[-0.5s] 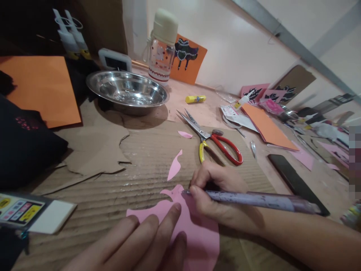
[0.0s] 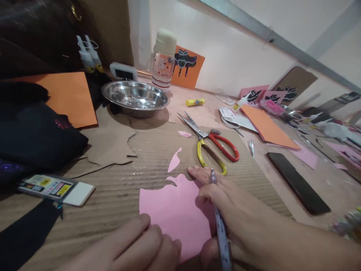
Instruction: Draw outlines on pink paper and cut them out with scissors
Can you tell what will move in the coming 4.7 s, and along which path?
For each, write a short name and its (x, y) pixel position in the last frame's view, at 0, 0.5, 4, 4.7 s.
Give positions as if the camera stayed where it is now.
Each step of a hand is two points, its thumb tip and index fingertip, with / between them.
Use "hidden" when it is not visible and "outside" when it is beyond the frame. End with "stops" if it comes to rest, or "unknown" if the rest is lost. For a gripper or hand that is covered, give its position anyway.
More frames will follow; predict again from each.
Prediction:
pink paper cutout: (178, 215) (179, 213) (182, 199) (172, 194)
purple patterned pen: (221, 230) (219, 222) (267, 212) hidden
right hand: (202, 249)/(197, 208) (197, 257)/(199, 201) (230, 182)/(260, 185) unknown

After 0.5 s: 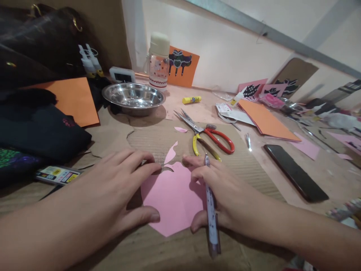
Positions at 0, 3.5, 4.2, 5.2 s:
pink paper cutout: (174, 198) (171, 178) (167, 182) (162, 193)
purple patterned pen: (210, 205) (242, 185) hidden (211, 171)
left hand: (160, 208)/(164, 170) (149, 164)/(149, 167) (156, 165)/(142, 174) (151, 174)/(142, 183)
right hand: (190, 235)/(193, 188) (213, 164)/(236, 163) unknown

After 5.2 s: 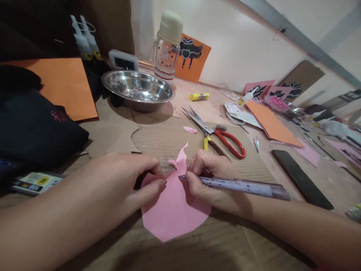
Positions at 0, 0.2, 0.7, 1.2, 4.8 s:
pink paper cutout: (175, 207) (175, 207) (182, 155) (183, 176) (264, 216)
purple patterned pen: (236, 186) (236, 186) (297, 177) hidden (285, 143)
left hand: (161, 184)/(151, 192) (162, 185)/(152, 192) (150, 148)/(143, 148) (162, 161)/(150, 168) unknown
right hand: (187, 174)/(200, 182) (185, 177)/(201, 183) (235, 142)/(243, 144) (295, 144)/(308, 142) (268, 151)/(233, 136)

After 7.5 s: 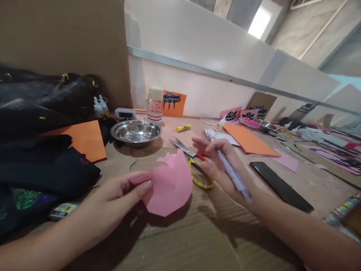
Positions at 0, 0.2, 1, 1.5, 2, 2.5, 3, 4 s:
pink paper cutout: (168, 185) (174, 191) (155, 227) (156, 227) (156, 226) (158, 206) (176, 202) (164, 221)
purple patterned pen: hidden (224, 169) (210, 190) (208, 188) (209, 188) (217, 185) (234, 179) (195, 203)
left hand: (162, 185)/(164, 195) (160, 187)/(163, 190) (158, 198)/(152, 203) (155, 197)/(153, 204) (156, 198)/(155, 203) (144, 192)/(143, 196) (148, 185)/(145, 190) (153, 200)/(144, 206)

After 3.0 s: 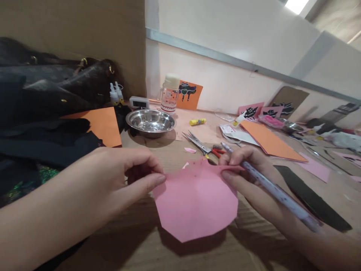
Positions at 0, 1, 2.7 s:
pink paper cutout: (196, 200) (179, 217) (190, 180)
purple patterned pen: (268, 184) (216, 204) (256, 184)
left hand: (167, 179)/(162, 183) (168, 193)/(158, 198) unknown
right hand: (220, 171)/(230, 169) (182, 194)/(195, 200) (217, 164)/(223, 158)

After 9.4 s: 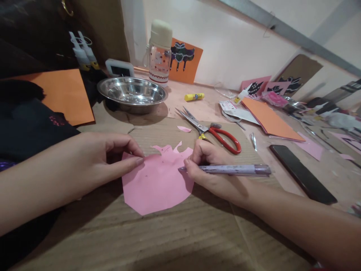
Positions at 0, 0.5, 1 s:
purple patterned pen: (227, 169) (247, 183) (286, 209)

